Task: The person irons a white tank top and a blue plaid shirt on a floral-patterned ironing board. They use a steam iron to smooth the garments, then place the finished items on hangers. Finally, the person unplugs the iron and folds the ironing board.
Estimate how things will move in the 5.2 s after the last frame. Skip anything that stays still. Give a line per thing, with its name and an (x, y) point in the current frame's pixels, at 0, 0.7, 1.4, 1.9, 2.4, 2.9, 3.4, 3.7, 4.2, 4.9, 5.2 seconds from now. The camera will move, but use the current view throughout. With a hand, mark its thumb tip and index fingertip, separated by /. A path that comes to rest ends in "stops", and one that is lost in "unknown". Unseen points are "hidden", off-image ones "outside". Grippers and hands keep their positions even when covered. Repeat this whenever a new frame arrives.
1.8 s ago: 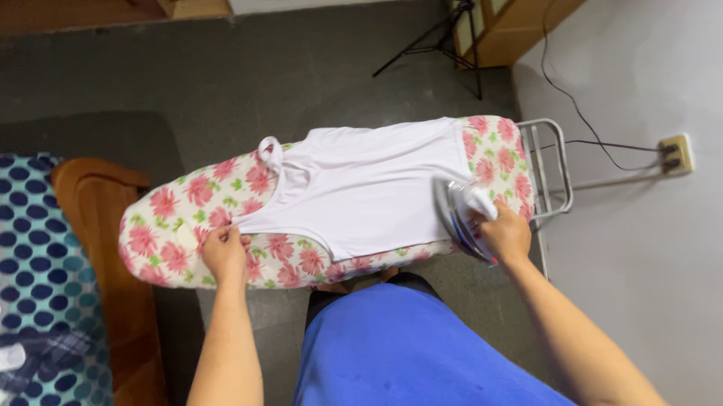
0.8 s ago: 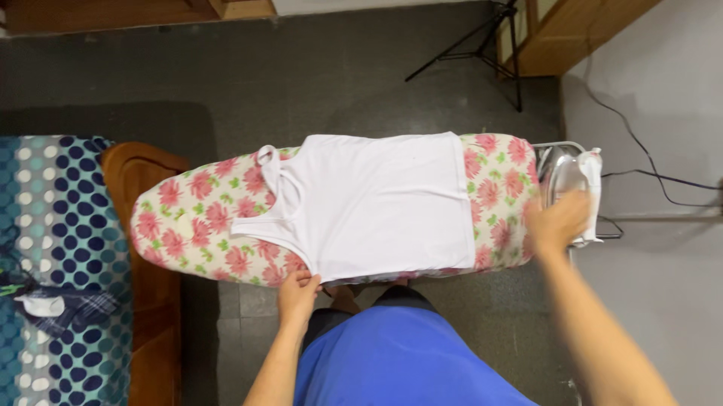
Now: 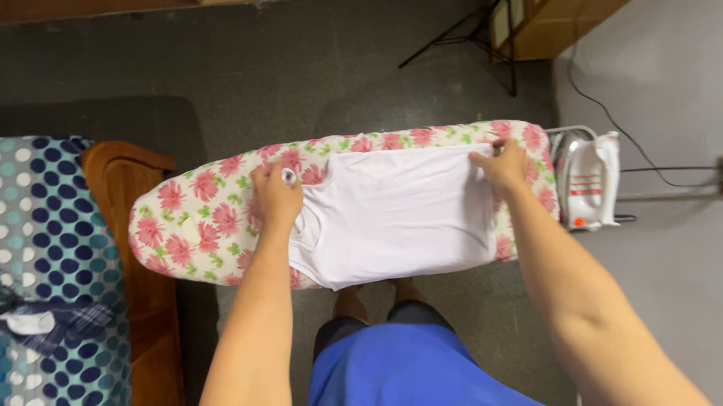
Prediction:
white steam iron: (587, 183) (587, 183) (587, 183) (587, 183) (618, 185) (449, 219) (472, 200) (418, 204) (349, 211) (394, 197) (393, 190)
white tank top: (395, 217) (407, 202) (414, 204) (410, 204) (420, 198) (402, 191) (402, 196) (380, 218) (380, 218) (380, 218) (368, 209)
left hand: (296, 182)/(278, 160) (279, 222)/(269, 223) (285, 179)/(277, 152) (269, 182)/(274, 171) (304, 160)/(286, 156) (297, 160)/(284, 142) (295, 160)/(281, 141) (309, 214)/(294, 199) (288, 234)/(271, 229) (280, 206)/(266, 192) (272, 158)/(269, 150)
right hand: (480, 155)/(501, 144) (461, 205)/(482, 179) (567, 169)/(607, 146) (482, 192)/(496, 161) (621, 188)/(631, 185) (463, 227)/(471, 207) (475, 193)/(480, 189) (416, 207)/(424, 194) (345, 211)/(352, 191) (386, 196)/(393, 187) (383, 186)/(391, 180)

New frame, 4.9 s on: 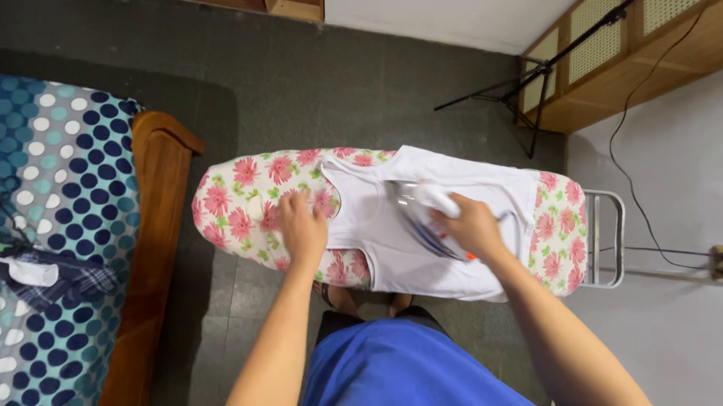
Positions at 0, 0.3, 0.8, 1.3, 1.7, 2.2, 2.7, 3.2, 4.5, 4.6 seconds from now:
white steam iron: (429, 218) (426, 206) (383, 180) (378, 179) (439, 193) (518, 195) (508, 207) (622, 224) (670, 225) (670, 225)
white tank top: (418, 235) (409, 224) (416, 223) (415, 231) (403, 218) (418, 213) (424, 214) (424, 214) (464, 108) (481, 69)
left hand: (317, 208)/(306, 192) (314, 161)/(314, 152) (305, 163)/(308, 155) (316, 176)/(318, 168) (324, 173)/(318, 165) (324, 164)/(319, 158) (425, 232)/(425, 205) (405, 235)/(406, 208) (316, 97)/(316, 74) (313, 87)/(317, 61)
right hand: (430, 214)/(435, 208) (426, 205)/(431, 201) (378, 186)/(387, 177) (374, 186)/(384, 175) (435, 191)/(440, 195) (520, 193)/(523, 192) (502, 205)/(516, 201) (620, 213)/(623, 215) (623, 103)/(636, 94) (645, 107)/(662, 99)

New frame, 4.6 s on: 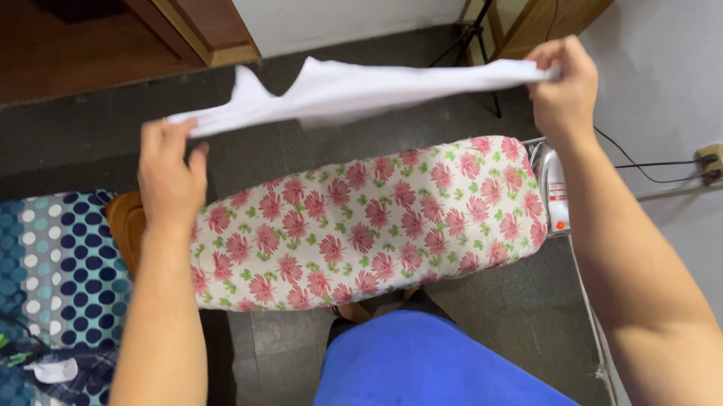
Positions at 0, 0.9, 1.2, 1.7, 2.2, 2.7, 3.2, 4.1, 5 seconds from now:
white steam iron: (555, 189) (555, 189) (555, 189) (515, 226) (439, 235) (464, 223) (355, 249) (483, 234) (562, 196)
white tank top: (361, 90) (373, 219) (383, 222) (374, 227) (368, 224) (366, 227) (367, 215) (366, 225) (377, 219)
left hand: (204, 150)/(198, 128) (350, 277)/(357, 262) (339, 287)/(332, 286) (337, 274)/(332, 280) (339, 280)/(330, 285) (342, 283)/(334, 289) (340, 289)/(328, 292) (256, 253)/(252, 252) (349, 271)/(341, 283)
right hand: (533, 83)/(542, 73) (472, 273)/(464, 265) (588, 208)/(615, 204) (523, 228)/(528, 210) (438, 222)/(454, 215) (468, 211)/(478, 209) (364, 245)/(376, 233) (487, 225)/(496, 222) (517, 198)/(549, 192)

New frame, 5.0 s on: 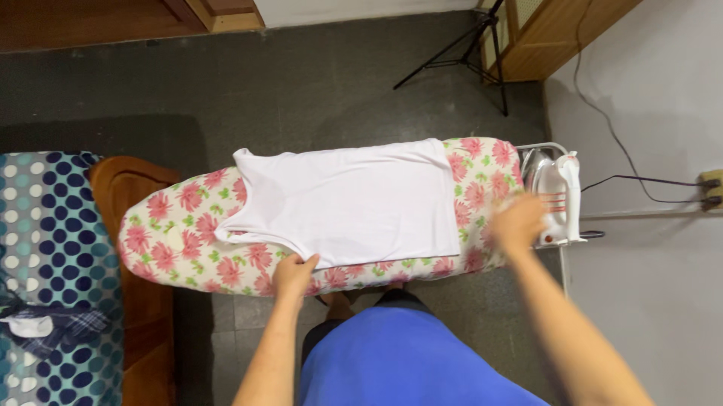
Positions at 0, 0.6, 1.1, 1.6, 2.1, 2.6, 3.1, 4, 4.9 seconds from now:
white steam iron: (556, 197) (556, 197) (556, 197) (556, 197) (556, 203) (344, 261) (318, 219) (339, 213) (384, 212)
white tank top: (350, 205) (358, 237) (346, 235) (347, 232) (356, 236) (347, 231) stops
left hand: (317, 256)/(309, 267) (272, 293)/(267, 297) (230, 235)/(225, 223) (333, 265)/(337, 238) (247, 235)/(241, 222) (298, 271)/(276, 232) (299, 270)/(275, 227) stops
right hand: (502, 197)/(537, 194) (456, 269)/(480, 263) (441, 164)/(449, 164) (415, 236)/(425, 210) (554, 191)/(566, 194) (353, 271)/(369, 257) (325, 215)/(341, 203) (345, 217)/(363, 209) (387, 213)/(407, 200)

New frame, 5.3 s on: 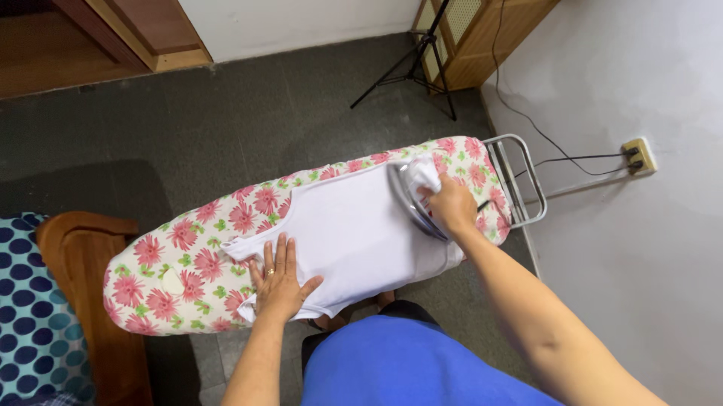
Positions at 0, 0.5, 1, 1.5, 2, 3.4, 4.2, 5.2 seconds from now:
white steam iron: (421, 197) (434, 207) (444, 194) (442, 185) (521, 216) (295, 289) (256, 288) (301, 317)
white tank top: (350, 237) (350, 237) (350, 237) (350, 237) (350, 237) (373, 266) (375, 253) (377, 247)
left hand: (323, 279)/(290, 240) (323, 280)/(288, 240) (324, 282)/(289, 242) (324, 282)/(288, 244) (307, 285)/(283, 253) (236, 280)/(240, 256) (233, 259)/(228, 253) (265, 324)/(250, 332)
right hand: (416, 192)/(430, 188) (438, 199)/(446, 196) (448, 188)/(454, 188) (442, 176)/(449, 177) (532, 206)/(536, 204) (312, 278)/(322, 259) (282, 275)/(297, 257) (326, 314)/(318, 299)

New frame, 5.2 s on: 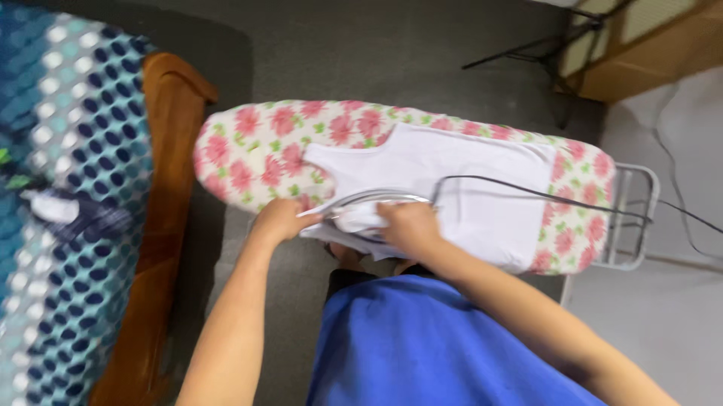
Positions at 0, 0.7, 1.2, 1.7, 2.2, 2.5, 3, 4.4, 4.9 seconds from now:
white steam iron: (371, 217) (557, 213) (652, 208) (617, 203) stops
white tank top: (441, 192) (418, 185) (408, 199) (310, 270) (142, 350) (44, 395) (64, 358) outside (30, 349)
black hanger with clips and blue plaid garment: (62, 210) (62, 210) (62, 210) (62, 210) (62, 210) (62, 210) (62, 210) (51, 240) (132, 233)
left hand: (317, 218)/(299, 220) (300, 211)/(284, 222) (229, 233)/(237, 262) (188, 343)/(202, 321) outside (66, 400)/(64, 390) (19, 370)/(27, 358) outside outside
right hand: (382, 228)/(380, 212) (560, 207)/(572, 210) (663, 205)/(659, 212) (490, 180)/(492, 162) outside outside (59, 208)/(78, 206) (10, 250)/outside (47, 283)/outside

